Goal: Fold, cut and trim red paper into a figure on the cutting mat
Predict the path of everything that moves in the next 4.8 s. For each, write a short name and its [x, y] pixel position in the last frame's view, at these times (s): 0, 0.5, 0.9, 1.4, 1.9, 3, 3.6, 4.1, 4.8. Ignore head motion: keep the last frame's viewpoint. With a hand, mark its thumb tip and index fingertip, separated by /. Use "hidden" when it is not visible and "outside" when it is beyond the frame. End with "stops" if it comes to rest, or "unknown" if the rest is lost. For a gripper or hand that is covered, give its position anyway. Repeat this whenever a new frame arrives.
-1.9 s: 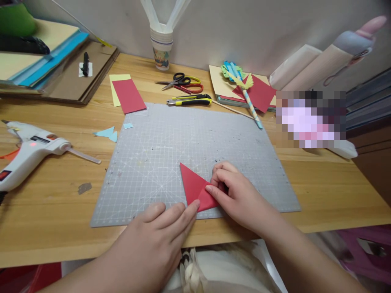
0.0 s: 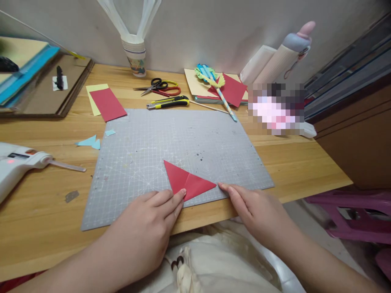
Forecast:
folded red paper: [186, 183] [186, 184] [186, 184] [186, 183] [183, 186] [180, 147] [184, 151] [186, 161] [189, 161]
left hand: [168, 222]/[186, 201] [171, 206]/[173, 221] [169, 208]/[176, 218] [164, 206]/[175, 213] [163, 210]/[188, 198] [165, 141]/[160, 153] [171, 145]/[166, 157] [176, 151]/[172, 166] [176, 150]/[176, 150]
right hand: [232, 191]/[221, 191] [202, 220]/[187, 203] [197, 229]/[188, 228] [200, 233]/[196, 240] [194, 202]/[186, 186] [180, 143]/[182, 155] [187, 148]/[196, 159] [199, 141]/[189, 159] [180, 155]/[173, 160]

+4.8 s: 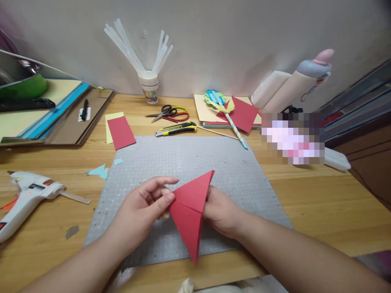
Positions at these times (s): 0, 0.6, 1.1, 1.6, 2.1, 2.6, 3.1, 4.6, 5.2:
folded red paper: [191, 208] [195, 192] [192, 190] [182, 211] [183, 201] [178, 228] [179, 266] [184, 213] [184, 208]
left hand: [179, 194]/[180, 189] [177, 193]/[176, 199] [180, 194]/[174, 202] [178, 201]/[173, 209] [170, 199]/[169, 201] [174, 211]/[177, 220] [183, 229]/[164, 243] [173, 216]/[183, 215] [174, 206]/[167, 213]
right hand: [182, 204]/[175, 204] [191, 197]/[179, 207] [195, 193]/[186, 187] [184, 208]/[184, 217] [190, 202]/[189, 204] [180, 226]/[188, 235] [184, 255]/[188, 258] [189, 212]/[172, 206] [186, 206]/[179, 211]

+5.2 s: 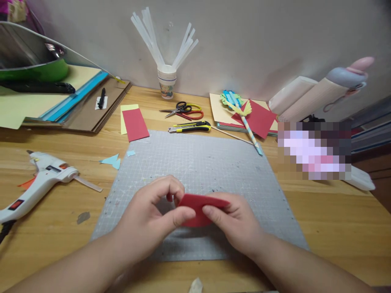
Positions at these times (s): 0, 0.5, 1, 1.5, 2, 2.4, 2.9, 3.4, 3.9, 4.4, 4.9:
folded red paper: [199, 208] [200, 203] [206, 207] [200, 203] [203, 228] [198, 197] [209, 219] [211, 192] [212, 195] [212, 197] [213, 207]
left hand: [190, 205]/[182, 211] [177, 202]/[183, 211] [183, 210]/[191, 212] [180, 204]/[179, 217] [200, 225]/[195, 224] [191, 195]/[180, 198] [191, 211]/[186, 222] [197, 200]/[190, 213] [196, 203]/[191, 213] [195, 206]/[191, 215] [186, 207]/[183, 218]
right hand: [202, 207]/[192, 210] [195, 207]/[185, 204] [206, 203]/[197, 192] [200, 204]/[194, 201] [201, 204]/[211, 208] [201, 208]/[192, 196] [204, 221]/[203, 219] [202, 191]/[194, 206] [201, 196]/[197, 212] [201, 198]/[197, 214] [201, 212]/[196, 219]

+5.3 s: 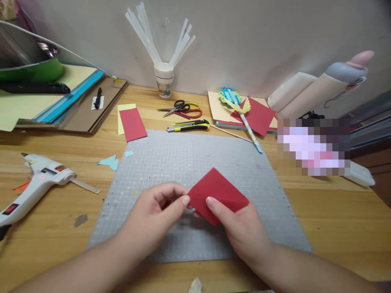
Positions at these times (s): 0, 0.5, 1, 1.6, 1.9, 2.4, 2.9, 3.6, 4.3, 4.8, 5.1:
folded red paper: [217, 196] [221, 197] [219, 207] [219, 206] [219, 206] [212, 204] [205, 213] [209, 248] [206, 242] [199, 237] [199, 261]
left hand: [191, 198]/[192, 208] [197, 205]/[202, 206] [202, 216]/[187, 218] [202, 210]/[194, 224] [200, 208]/[192, 224] [191, 205]/[184, 223] [185, 208]/[168, 229] [192, 229]/[169, 242] [192, 224]/[180, 238] [192, 228]/[186, 235] [199, 234]/[191, 238]
right hand: [205, 200]/[198, 201] [210, 199]/[202, 198] [205, 215]/[198, 225] [207, 210]/[199, 217] [207, 209]/[198, 217] [212, 210]/[203, 219] [207, 213]/[192, 215] [202, 241]/[205, 243] [195, 231]/[201, 224] [198, 228]/[198, 234] [199, 239]/[205, 243]

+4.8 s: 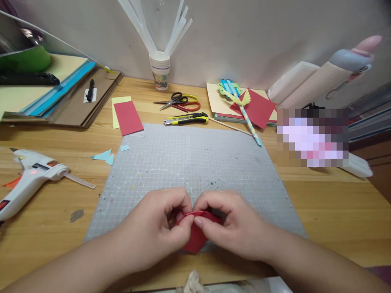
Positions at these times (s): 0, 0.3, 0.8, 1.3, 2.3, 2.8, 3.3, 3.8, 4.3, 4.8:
folded red paper: [197, 230] [196, 253] [194, 258] [191, 256] [195, 218] [203, 208] [196, 192] [211, 187] [206, 201] [215, 199]
left hand: [190, 222]/[184, 228] [197, 227]/[189, 231] [197, 226]/[186, 229] [193, 214]/[179, 221] [186, 197]/[188, 198] [187, 193]/[181, 202] [178, 176]/[175, 188] [196, 196]/[188, 199] [202, 213]/[197, 218] [191, 194]/[190, 193]
right hand: [196, 221]/[196, 226] [196, 232]/[203, 236] [196, 223]/[203, 234] [193, 216]/[202, 225] [191, 207]/[194, 209] [199, 193]/[203, 192] [200, 191]/[195, 182] [203, 188]/[200, 193] [201, 199]/[194, 214] [197, 208]/[195, 206]

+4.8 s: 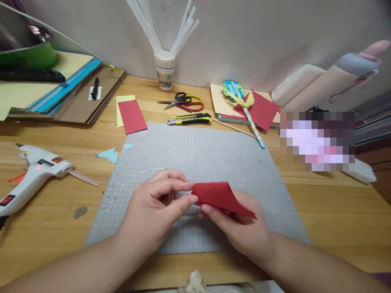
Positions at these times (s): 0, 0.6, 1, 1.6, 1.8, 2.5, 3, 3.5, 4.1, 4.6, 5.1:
folded red paper: [220, 199] [222, 209] [200, 206] [203, 212] [204, 224] [199, 259] [210, 231] [210, 210] [210, 213] [206, 229] [203, 246]
left hand: [196, 193]/[195, 192] [188, 199]/[193, 204] [194, 213]/[197, 215] [191, 220]/[201, 222] [193, 220]/[200, 229] [202, 226]/[188, 240] [195, 198]/[177, 217] [193, 187]/[188, 208] [195, 189]/[188, 204] [199, 204]/[185, 215] [200, 222]/[192, 233]
right hand: [202, 208]/[199, 206] [207, 209]/[206, 193] [204, 220]/[196, 217] [213, 222]/[203, 220] [213, 226]/[205, 231] [202, 223]/[209, 231] [205, 204]/[214, 208] [204, 198]/[196, 196] [200, 203]/[202, 206] [202, 221]/[202, 222] [204, 213]/[210, 230]

